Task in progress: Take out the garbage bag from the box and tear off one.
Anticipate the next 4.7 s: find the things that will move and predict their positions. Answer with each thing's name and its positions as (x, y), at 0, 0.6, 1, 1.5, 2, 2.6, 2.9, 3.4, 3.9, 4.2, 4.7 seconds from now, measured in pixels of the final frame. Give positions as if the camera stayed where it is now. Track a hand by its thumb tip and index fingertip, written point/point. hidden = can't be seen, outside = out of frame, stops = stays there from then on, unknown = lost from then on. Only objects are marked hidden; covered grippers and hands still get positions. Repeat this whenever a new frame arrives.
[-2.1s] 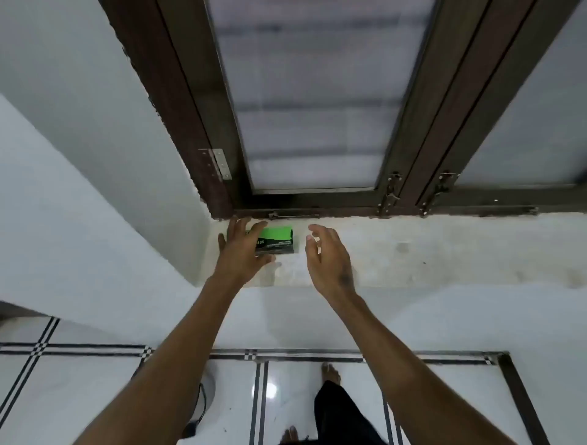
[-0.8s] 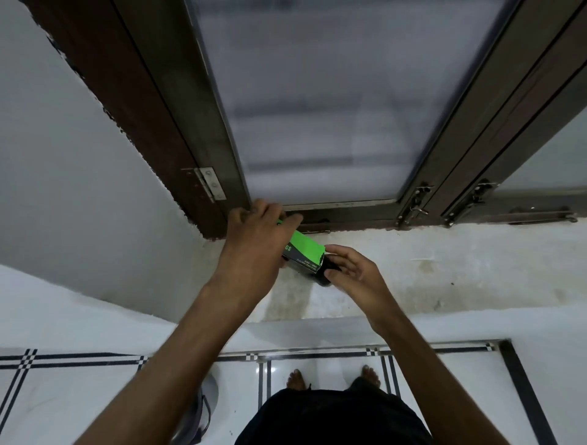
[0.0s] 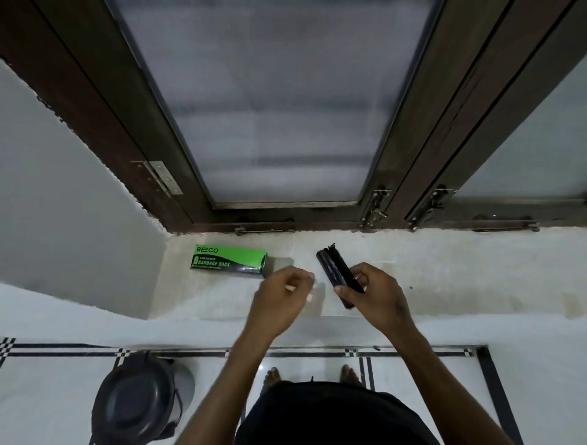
roll of black garbage bags: (339, 275) (329, 273) (350, 275) (365, 272) (363, 284) (367, 276) (361, 274) (374, 270) (367, 263) (360, 256) (344, 252)
single black garbage bag: hidden (392, 257) (447, 264) (461, 274) (485, 276) (487, 264) (493, 261) (513, 253) (525, 272) (535, 269) (546, 266)
left hand: (312, 276)/(317, 282) (344, 254)/(350, 259) (370, 266)/(366, 266) (371, 259)/(379, 257) (366, 253)/(385, 264) (377, 250)/(386, 259) (358, 256)/(373, 261) (380, 256)/(387, 253) (369, 253)/(379, 250) (357, 241)/(362, 240) (341, 237)/(342, 237)
right hand: (335, 287)/(346, 282) (432, 245)/(425, 244) (529, 251)/(529, 258) (473, 253)/(469, 241) (405, 267)/(411, 268) (442, 253)/(446, 244) (458, 248)/(461, 240) (392, 254)/(387, 232) (410, 248)/(410, 251) (408, 230)/(415, 247) (422, 247)/(433, 256)

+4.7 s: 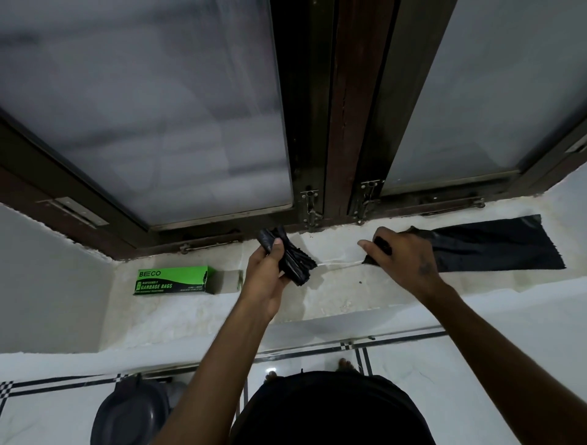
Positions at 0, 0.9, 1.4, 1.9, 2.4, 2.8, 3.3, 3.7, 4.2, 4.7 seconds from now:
green and black garbage bag box: (173, 280) (173, 280) (173, 280) (173, 280) (173, 280) (177, 280) (183, 280) (168, 279) (175, 280) (147, 286)
roll of black garbage bags: (286, 256) (299, 263) (248, 247) (303, 251) (285, 253) (249, 268) (209, 277) hidden hidden hidden
single black garbage bag: (472, 246) (454, 252) (499, 250) (497, 248) (406, 237) stops
left hand: (279, 242)/(285, 241) (294, 247)/(306, 245) (246, 231)/(255, 229) (300, 244)/(296, 233) (275, 255)/(270, 240) (172, 289)/(178, 252) (189, 297)/(175, 266) (178, 294)/(164, 265) (178, 298)/(162, 266) (193, 300)/(174, 254)
right hand: (362, 240)/(378, 247) (385, 265)/(375, 261) (425, 241)/(421, 244) (397, 227)/(400, 218) (305, 272)/(303, 243) (268, 275)/(262, 261) (217, 281)/(207, 266) (215, 266)/(209, 259) (194, 279)/(200, 262) (265, 271)/(256, 267)

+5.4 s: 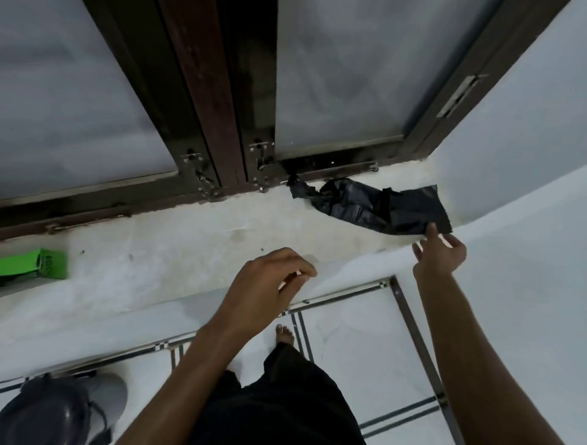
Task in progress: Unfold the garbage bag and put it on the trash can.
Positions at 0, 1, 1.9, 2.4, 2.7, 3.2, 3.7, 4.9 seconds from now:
single black garbage bag: (376, 206) outside hidden hidden hidden hidden outside outside
left hand: (305, 275)/(316, 272) outside outside unknown
right hand: (429, 227)/(440, 235) outside outside unknown

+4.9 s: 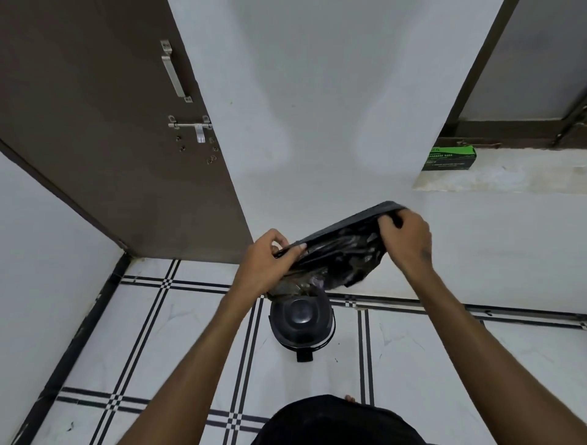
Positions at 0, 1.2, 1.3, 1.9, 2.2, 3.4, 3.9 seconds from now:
single black garbage bag: (335, 253) (318, 245) (310, 250) (329, 251) (320, 260) (311, 273) (305, 261)
left hand: (300, 243)/(289, 250) (251, 242)/(253, 247) (232, 240)/(243, 239) (272, 265)/(263, 249) (270, 236)/(264, 230) (244, 270)/(241, 267) (248, 290)/(238, 290)
right hand: (386, 219)/(384, 224) (377, 243)/(385, 238) (383, 254)/(376, 244) (385, 253)/(387, 255) (376, 246)/(366, 238) (385, 285)/(367, 277) (381, 278)/(373, 272)

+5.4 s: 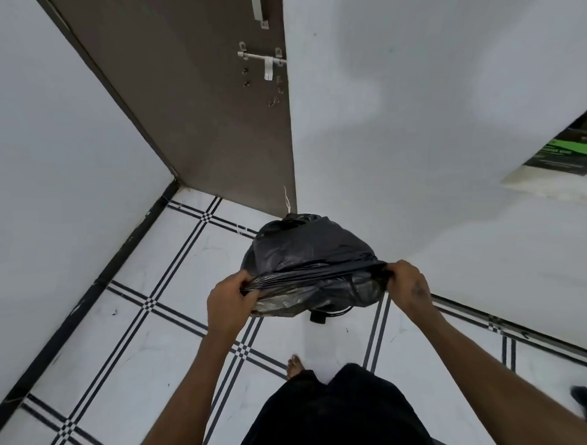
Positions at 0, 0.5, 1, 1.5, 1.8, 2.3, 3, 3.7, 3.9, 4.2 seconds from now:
single black garbage bag: (312, 266) (298, 291) (306, 269) (310, 259) (311, 258) (314, 244) (327, 264) (326, 271) (324, 270) (329, 266)
left hand: (251, 293)/(251, 289) (225, 296)/(225, 289) (229, 283)/(234, 276) (240, 244)/(244, 249) (244, 248)/(256, 246) (259, 243)/(261, 235) (288, 261)/(291, 248) (299, 269)/(302, 269) (296, 270)/(301, 269) (314, 266)/(318, 257)
right hand: (394, 278)/(381, 273) (377, 285)/(365, 271) (378, 273)/(372, 253) (379, 262)/(368, 245) (375, 255)/(370, 257) (366, 280)/(362, 247) (363, 283)/(368, 263) (350, 285)/(353, 266) (347, 285)/(346, 269) (341, 278)/(346, 261)

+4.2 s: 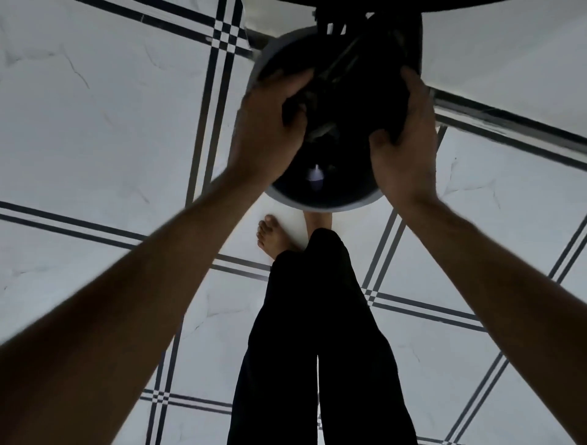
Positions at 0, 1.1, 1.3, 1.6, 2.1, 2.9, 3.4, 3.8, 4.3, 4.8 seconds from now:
single black garbage bag: (349, 101) (336, 85) (334, 88) (336, 89) (324, 101) (325, 110) (328, 114) stops
right hand: (384, 141)/(407, 77) (422, 73)/(408, 56) (431, 106)/(416, 108) (412, 143)/(412, 111) (414, 160)/(430, 160) (397, 183)/(402, 177) (386, 190)/(388, 191) (388, 193)/(388, 194) (386, 191)/(394, 177) (376, 184)/(375, 204)

